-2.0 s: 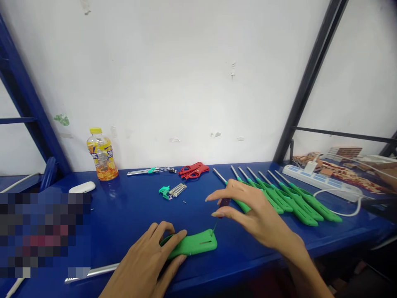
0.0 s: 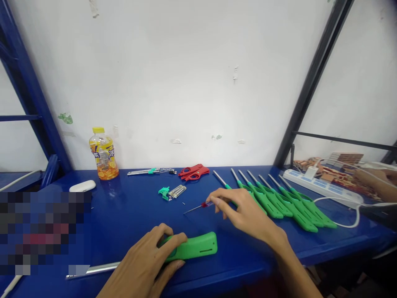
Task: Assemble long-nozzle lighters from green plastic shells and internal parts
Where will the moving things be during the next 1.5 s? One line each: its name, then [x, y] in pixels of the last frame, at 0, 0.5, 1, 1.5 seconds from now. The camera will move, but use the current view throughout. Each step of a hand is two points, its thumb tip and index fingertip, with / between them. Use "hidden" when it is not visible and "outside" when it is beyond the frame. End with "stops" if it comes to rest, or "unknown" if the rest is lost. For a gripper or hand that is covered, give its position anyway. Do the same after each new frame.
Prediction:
green long-nozzle lighter: [177, 248] [173, 248] [182, 242] [203, 243]
small screwdriver: [203, 205] [184, 220] stops
left hand: [179, 253]/[187, 238] [178, 256]/[182, 231] [149, 235]/[158, 230] [146, 233]/[161, 224]
right hand: [212, 198]/[207, 207] [197, 253]/[194, 238] [226, 229]/[188, 225] [231, 296]/[215, 255]

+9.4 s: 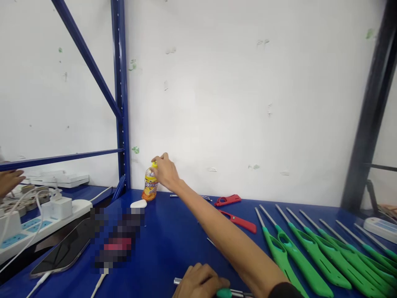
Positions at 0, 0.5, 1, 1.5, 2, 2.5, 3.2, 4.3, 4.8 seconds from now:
yellow-capped drink bottle: [151, 182] [134, 175] hidden hidden hidden hidden hidden hidden hidden
red lighter shell half: hidden hidden outside outside outside [261, 297] outside outside outside
metal nozzle tube with green collar and wires: hidden hidden hidden [212, 278] [215, 279] [221, 272] [212, 281] [212, 287] [208, 288]
right hand: [148, 169]/[151, 161] [146, 170]/[151, 168] [175, 181]/[172, 191] outside [263, 285]/[257, 275] [264, 279]/[254, 246] [261, 283]/[250, 261] [260, 289]/[255, 289] [261, 297]/[255, 292]

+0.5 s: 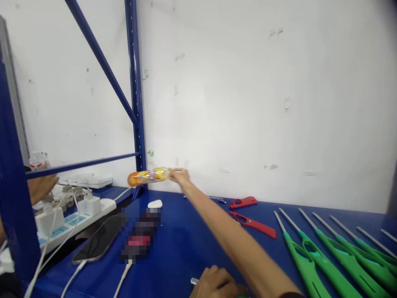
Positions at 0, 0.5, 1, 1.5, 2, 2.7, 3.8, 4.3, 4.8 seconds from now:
metal nozzle tube with green collar and wires: hidden hidden [227, 280] [230, 281] [236, 274] [227, 282] [227, 289] [223, 289] [226, 295]
right hand: [160, 171]/[164, 169] [187, 182]/[185, 192] outside [283, 293]/[276, 282] [285, 287]/[272, 251] [281, 291]/[268, 267] [280, 297]/[275, 297] outside outside

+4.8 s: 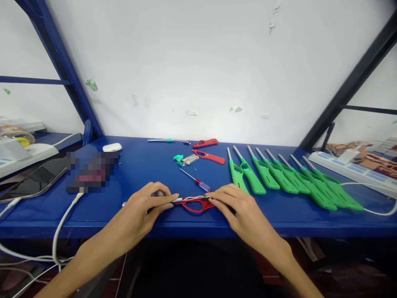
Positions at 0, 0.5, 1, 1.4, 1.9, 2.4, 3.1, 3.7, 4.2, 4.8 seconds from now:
metal nozzle tube with green collar and wires: [172, 200] [166, 200] [164, 201] [161, 201] [164, 203] [161, 201] [162, 200] [174, 202] [175, 202] [169, 202]
left hand: [171, 202]/[185, 199] [164, 204]/[185, 200] [151, 205]/[185, 200] [157, 209]/[186, 199] [151, 210]/[182, 202] [159, 205]/[180, 203] [166, 203]/[179, 203] [172, 202]/[182, 199] [172, 202]/[182, 199] [168, 191]/[181, 182]
right hand: [213, 201]/[204, 198] [214, 202]/[203, 198] [214, 201]/[203, 197] [214, 203]/[201, 199] [214, 204]/[201, 201] [212, 202]/[202, 201] [213, 202]/[206, 200] [212, 206]/[208, 202] [212, 205]/[210, 208] [213, 204]/[209, 210]

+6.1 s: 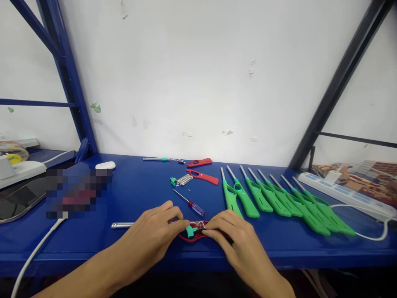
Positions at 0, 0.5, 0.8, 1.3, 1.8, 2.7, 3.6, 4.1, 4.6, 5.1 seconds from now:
left hand: [175, 225]/[191, 231] [184, 221]/[189, 230] [184, 220]/[188, 230] [175, 219]/[193, 228] [178, 218]/[195, 225] [180, 219]/[197, 224] [176, 218]/[198, 222] [176, 219]/[198, 224] [184, 225]/[198, 226] [190, 233]/[200, 230]

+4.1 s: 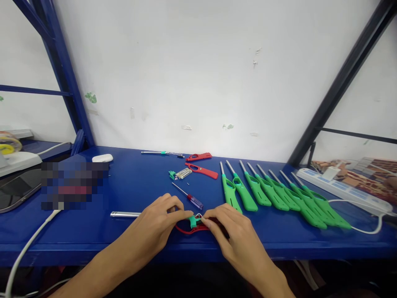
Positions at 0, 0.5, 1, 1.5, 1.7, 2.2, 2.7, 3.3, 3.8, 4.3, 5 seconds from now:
metal nozzle tube with green collar and wires: [129, 214] [128, 215] [129, 215] [130, 215] [130, 215] [129, 215] [129, 215] [130, 215] [134, 213] [165, 214] [166, 216]
left hand: [174, 212]/[196, 217] [181, 217]/[196, 219] [188, 225]/[198, 222] [187, 224]/[196, 223] [187, 224]/[197, 223] [188, 225]/[198, 221] [187, 225]/[198, 221] [187, 227]/[197, 224] [187, 226]/[197, 220] [159, 210]/[169, 210] [157, 214]/[160, 229]
right hand: [206, 219]/[202, 225] [205, 222]/[200, 228] [205, 222]/[201, 229] [205, 223]/[201, 230] [204, 224]/[200, 231] [207, 222]/[201, 228] [214, 223]/[203, 226] [214, 223]/[206, 235] stops

